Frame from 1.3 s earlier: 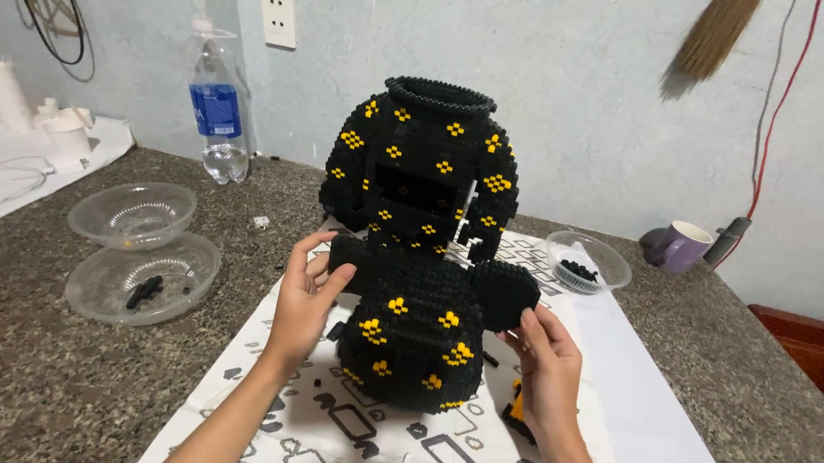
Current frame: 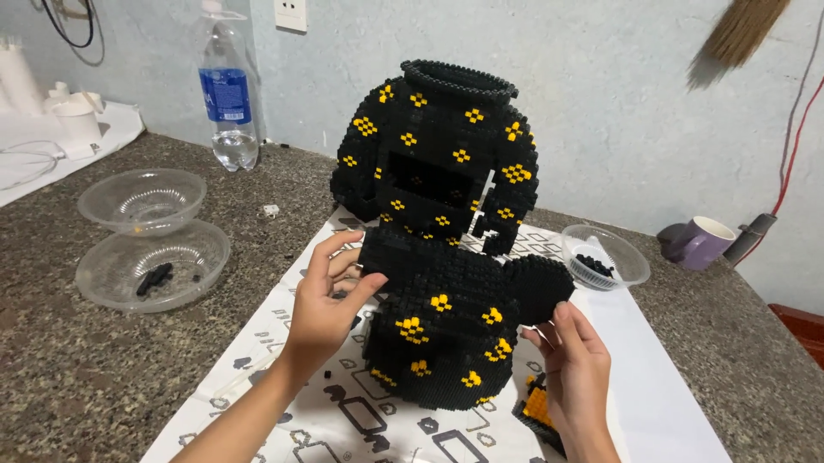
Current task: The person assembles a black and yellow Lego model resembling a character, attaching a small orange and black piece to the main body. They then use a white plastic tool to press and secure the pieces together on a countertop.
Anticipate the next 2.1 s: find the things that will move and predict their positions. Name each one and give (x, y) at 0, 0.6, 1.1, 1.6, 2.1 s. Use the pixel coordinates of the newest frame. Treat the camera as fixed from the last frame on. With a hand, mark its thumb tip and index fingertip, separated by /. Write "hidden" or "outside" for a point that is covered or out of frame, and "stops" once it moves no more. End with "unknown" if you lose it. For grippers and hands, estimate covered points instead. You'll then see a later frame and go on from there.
left hand: (379, 279)/(362, 239) (375, 276)/(363, 240) (376, 277)/(360, 245) (373, 280)/(356, 251) (373, 278)/(350, 258)

